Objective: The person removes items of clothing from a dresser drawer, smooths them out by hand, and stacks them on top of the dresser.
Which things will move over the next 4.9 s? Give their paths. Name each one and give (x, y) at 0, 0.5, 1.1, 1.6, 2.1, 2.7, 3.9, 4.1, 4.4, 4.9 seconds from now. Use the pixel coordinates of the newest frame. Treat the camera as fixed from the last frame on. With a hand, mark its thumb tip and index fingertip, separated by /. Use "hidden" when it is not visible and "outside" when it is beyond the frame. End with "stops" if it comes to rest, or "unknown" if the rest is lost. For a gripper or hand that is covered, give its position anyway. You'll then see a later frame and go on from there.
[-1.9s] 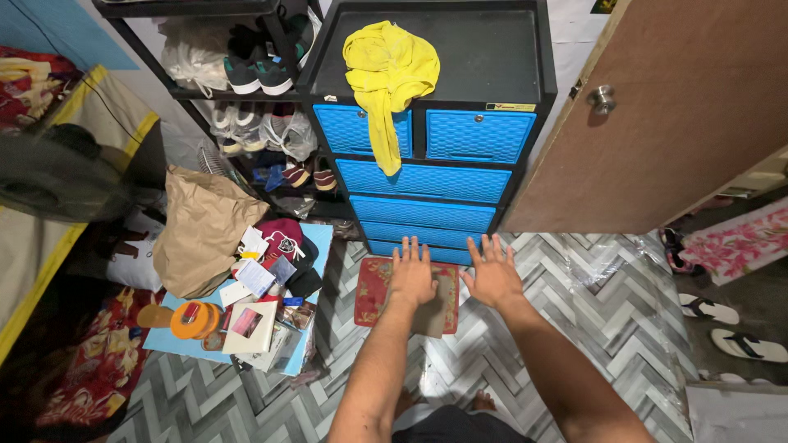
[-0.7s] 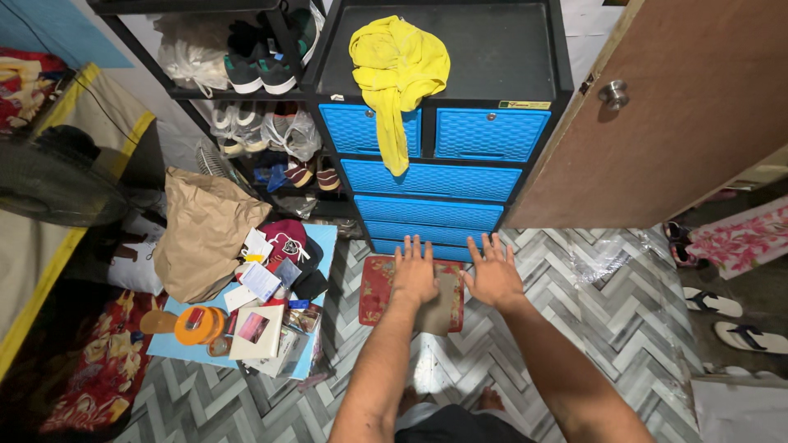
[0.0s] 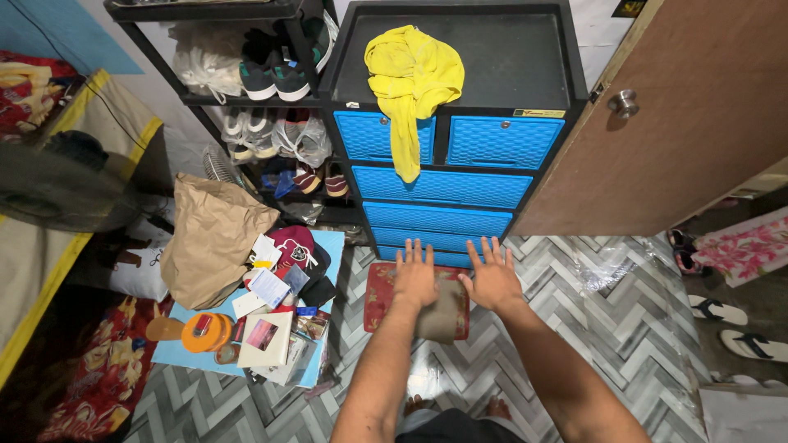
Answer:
left hand: (437, 287)/(427, 243) (427, 290)/(417, 250) (418, 294)/(398, 253) (437, 279)/(411, 263) (422, 290)/(402, 277) (416, 281)/(398, 267) (372, 215)/(367, 206) (369, 224)/(363, 211) (368, 223)/(363, 203) (365, 231)/(360, 211)
right hand: (460, 276)/(471, 241) (451, 283)/(462, 249) (440, 287)/(450, 256) (443, 257)/(444, 254) (442, 231)/(439, 229) (449, 243)/(439, 245) (510, 220)/(513, 217) (509, 223)/(515, 216) (507, 226)/(513, 214) (506, 239)/(513, 219)

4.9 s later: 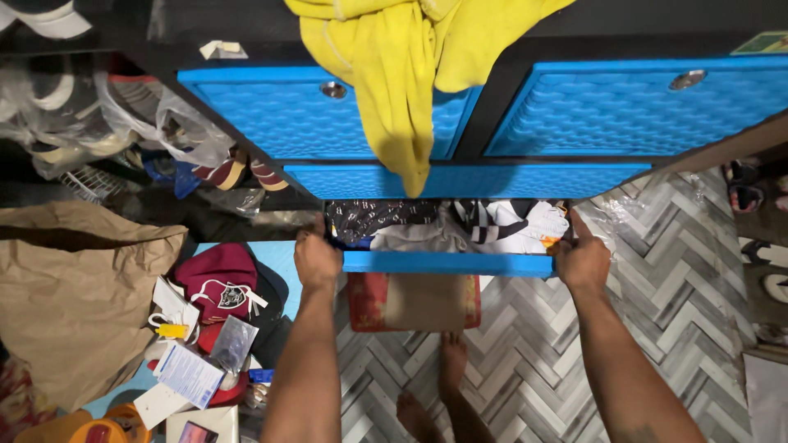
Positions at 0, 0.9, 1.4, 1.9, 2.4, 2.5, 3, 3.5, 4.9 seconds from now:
wide blue plastic drawer: (448, 260) (447, 298) (447, 320) (441, 326) (449, 334) (449, 333) (433, 325) stops
black shorts with small white print: (379, 218) (379, 218) (379, 218) (379, 218) (379, 218) (379, 218) (379, 218) (379, 218) (384, 275)
left hand: (331, 245)/(320, 211) (326, 285)/(316, 249) (323, 306)/(314, 271) (316, 305)/(312, 271) (325, 321)/(320, 289) (325, 320)/(319, 285) (312, 301)/(307, 269) (324, 286)/(294, 258) (414, 323)/(394, 281)
right hand: (562, 244)/(573, 210) (565, 276)/(576, 242) (564, 296)/(573, 261) (558, 304)/(572, 272) (566, 307)/(576, 273) (565, 308)/(576, 274) (551, 311)/(566, 278) (547, 300)/(573, 272) (509, 244)/(509, 234)

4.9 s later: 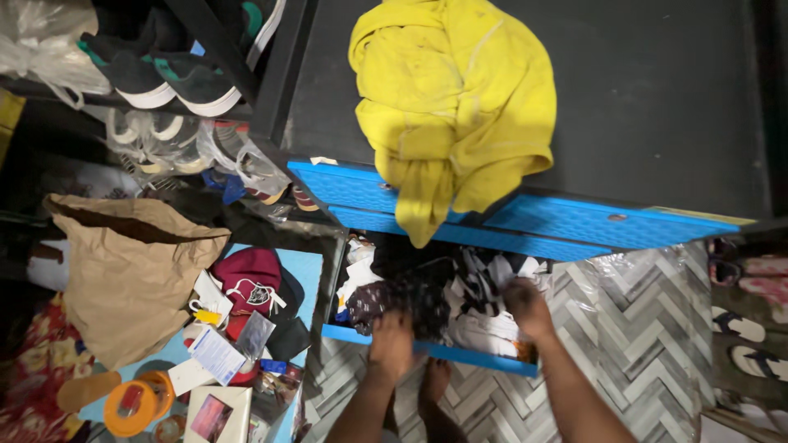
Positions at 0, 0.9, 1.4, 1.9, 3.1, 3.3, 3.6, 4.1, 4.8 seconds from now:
yellow cloth: (449, 105) (449, 105) (449, 105) (449, 105) (391, 19) (366, 49) (408, 131) (592, 88) (395, 14)
black-and-white checkered shorts: (483, 278) (484, 288) (472, 330) (511, 294) (482, 291) stops
black shorts with small white print: (396, 303) (393, 321) (387, 322) (403, 312) (394, 317) stops
left hand: (417, 349)/(405, 311) (404, 357)/(406, 348) (414, 371)/(408, 346) (415, 332)/(405, 300) (350, 219)/(323, 204) (328, 198)/(289, 174) (412, 200)/(381, 198) (551, 214)/(525, 168) (342, 218)/(290, 174)
right hand: (506, 293)/(507, 284) (487, 303)/(496, 302) (484, 338)/(484, 333) (466, 316)/(488, 306) (329, 32)/outside (314, 78)/outside (418, 200)/(442, 117) (667, 80)/(739, 27) (355, 11)/outside

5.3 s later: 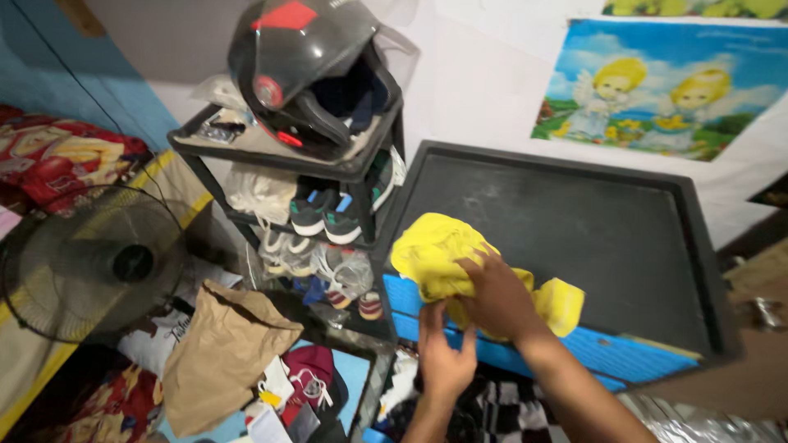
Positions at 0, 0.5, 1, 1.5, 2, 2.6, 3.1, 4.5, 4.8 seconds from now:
yellow cloth: (449, 261) (620, 285) (402, 351) outside outside outside outside outside outside
black-and-white checkered shorts: (511, 412) (511, 412) (511, 412) (511, 412) (511, 412) (511, 412) (511, 412) outside outside
left hand: (471, 326)/(448, 299) (519, 364)/(490, 329) (423, 375)/(403, 354) outside outside outside outside outside/(513, 410) outside/(536, 420)
right hand: (458, 297)/(459, 260) (610, 300)/(633, 272) (432, 350)/(427, 320) outside outside outside outside outside/(557, 434) outside

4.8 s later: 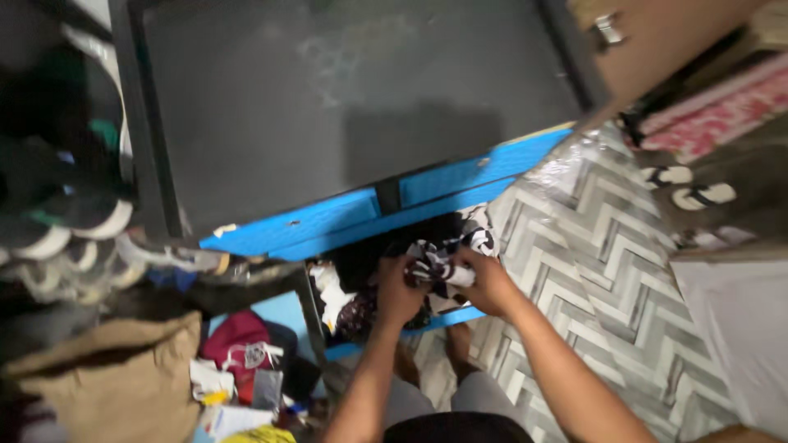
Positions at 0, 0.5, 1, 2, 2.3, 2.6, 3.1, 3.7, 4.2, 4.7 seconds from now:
black-and-white checkered shorts: (438, 268) (487, 333) (476, 366) (364, 295) outside (316, 91) (378, 163) (347, 122) (370, 115) (497, 77)
left hand: (429, 281)/(415, 258) (475, 326)/(473, 289) (440, 308)/(422, 300) (129, 101)/outside unknown
right hand: (455, 285)/(453, 261) (520, 328)/(551, 305) (514, 361)/(521, 333) outside outside (459, 146)/(435, 100) (490, 224)/(458, 180) (390, 60)/(400, 31) (428, 83)/(490, 21) (500, 161)/(509, 127)

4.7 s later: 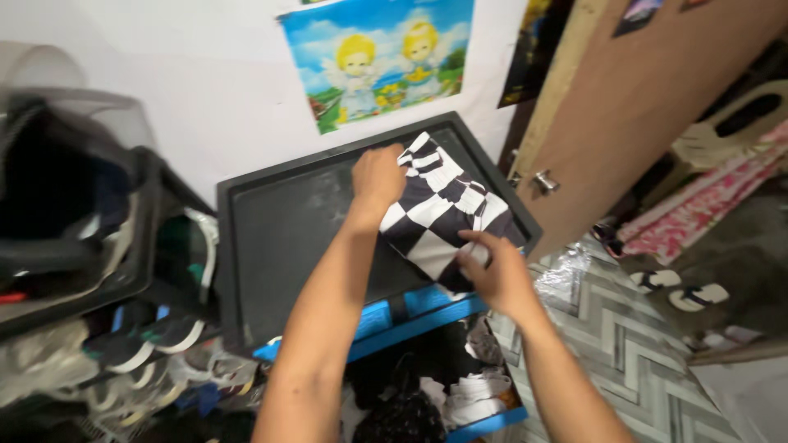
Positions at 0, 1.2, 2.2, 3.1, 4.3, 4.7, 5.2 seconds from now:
black-and-white checkered shorts: (446, 212) (386, 239) stops
black shorts with small white print: (401, 416) (401, 416) (384, 407) (386, 437) (297, 367) (335, 406) (388, 395)
left hand: (405, 172)/(400, 160) (350, 385)/(343, 380) (386, 417)/(378, 405) (366, 432)/(353, 372) (253, 370)/(239, 335) (292, 383)/(290, 355) (363, 441)/(358, 414)
right hand: (461, 257)/(463, 236) (373, 388)/(370, 381) (394, 407)/(391, 391) (408, 438)/(388, 376) (348, 318)/(330, 307) (363, 355)/(353, 333) (427, 412)/(409, 388)

